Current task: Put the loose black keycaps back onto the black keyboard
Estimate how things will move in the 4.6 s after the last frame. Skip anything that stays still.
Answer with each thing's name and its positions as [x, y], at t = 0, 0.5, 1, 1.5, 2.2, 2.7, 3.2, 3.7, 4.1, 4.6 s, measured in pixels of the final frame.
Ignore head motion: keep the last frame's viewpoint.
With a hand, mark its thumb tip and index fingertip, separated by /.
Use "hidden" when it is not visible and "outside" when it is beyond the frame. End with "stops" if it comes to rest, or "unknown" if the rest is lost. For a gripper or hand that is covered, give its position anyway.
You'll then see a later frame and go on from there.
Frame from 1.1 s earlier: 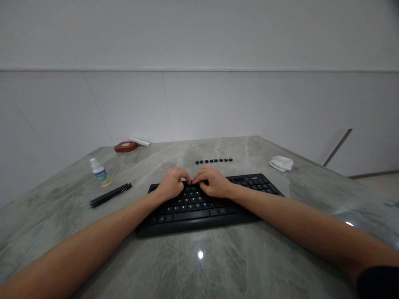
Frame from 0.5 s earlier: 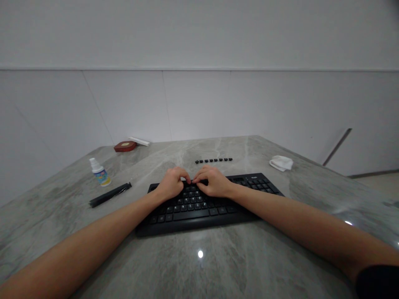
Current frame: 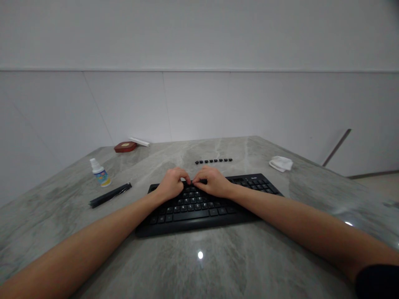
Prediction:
black keycap: [197, 163] [197, 163] [197, 163] [197, 163] [197, 163] [197, 163] [197, 163] [202, 171] [195, 180] [199, 182]
left hand: [177, 183]/[190, 185] [177, 184]/[192, 185] [179, 185]/[192, 187] [183, 186]/[192, 192] [182, 183]/[191, 184] [193, 180]/[192, 186] [188, 180]/[194, 184] [189, 180]/[194, 184] [189, 180]/[195, 181] [186, 183]/[196, 185]
right hand: [195, 184]/[194, 187] [198, 185]/[195, 188] [205, 183]/[202, 191] [202, 187]/[202, 193] [202, 187]/[201, 195] [203, 157]/[197, 152] [200, 162]/[196, 163] [204, 171]/[203, 174] [198, 183]/[197, 186] [201, 182]/[201, 185]

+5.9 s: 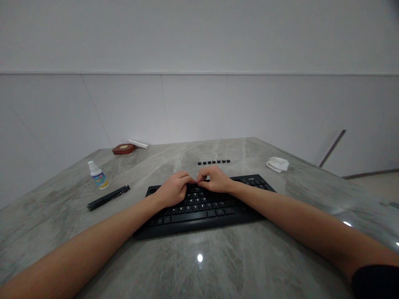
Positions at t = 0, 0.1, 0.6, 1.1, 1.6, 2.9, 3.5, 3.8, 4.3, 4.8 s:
black keycap: [199, 163] [199, 163] [199, 163] [199, 163] [199, 163] [199, 163] [199, 166] [200, 171] [201, 182] [198, 182]
right hand: [201, 183]/[199, 185] [201, 183]/[198, 185] [201, 184]/[200, 187] [202, 185]/[200, 187] [201, 184]/[198, 186] [203, 160]/[199, 158] [199, 170]/[199, 170] [201, 170]/[199, 170] [201, 182]/[201, 185] [201, 185]/[201, 187]

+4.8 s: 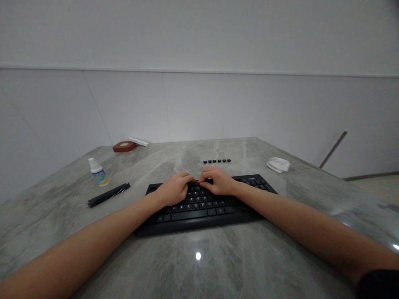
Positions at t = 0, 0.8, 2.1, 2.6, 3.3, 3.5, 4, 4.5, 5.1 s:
right hand: [201, 184]/[202, 186] [202, 182]/[199, 181] [202, 185]/[199, 184] [202, 185]/[200, 183] [205, 183]/[199, 183] [205, 184]/[200, 183] [205, 184]/[200, 183] [205, 183]/[201, 183] [205, 176]/[202, 177]

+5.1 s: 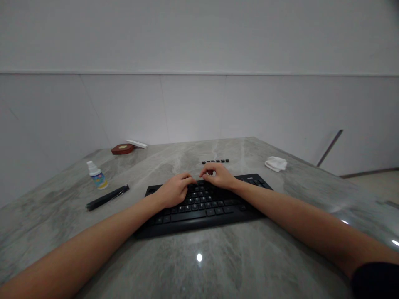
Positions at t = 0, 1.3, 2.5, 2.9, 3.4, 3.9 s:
black keycap: [204, 163] [204, 163] [205, 165] [214, 154] [210, 165] [203, 181]
right hand: [204, 176]/[201, 178] [211, 170]/[204, 161] [205, 167]/[204, 169] [214, 155]/[211, 155] [220, 167]/[221, 165] [203, 181]/[213, 187]

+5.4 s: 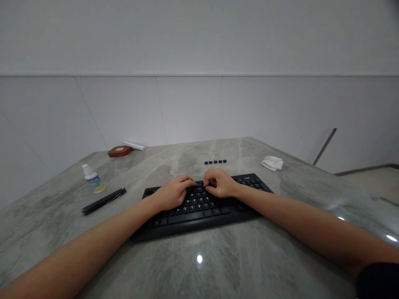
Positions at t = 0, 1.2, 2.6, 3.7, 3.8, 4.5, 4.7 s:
left hand: [184, 190]/[198, 187] [184, 190]/[198, 188] [184, 190]/[198, 187] [187, 192]/[203, 190] [187, 192]/[203, 190] [193, 194]/[205, 189] [197, 221]/[206, 189]
right hand: [209, 188]/[207, 189] [206, 184]/[203, 183] [208, 184]/[203, 184] [213, 180]/[208, 183] [212, 181]/[208, 186] [219, 171]/[216, 174] [233, 178]/[243, 174]

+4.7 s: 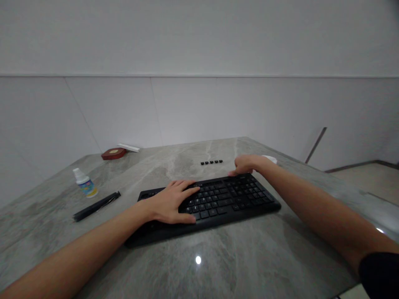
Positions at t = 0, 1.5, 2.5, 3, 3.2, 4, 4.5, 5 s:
black keycap: [203, 164] [202, 163] [198, 179] stops
left hand: [194, 222]/[202, 189] [189, 194]/[191, 182] [188, 197]/[198, 188] stops
right hand: [229, 177]/[239, 173] [203, 164]/[201, 164] [200, 181]/[199, 183] [209, 181]/[199, 184] [208, 181]/[199, 185] [202, 180]/[200, 182] stops

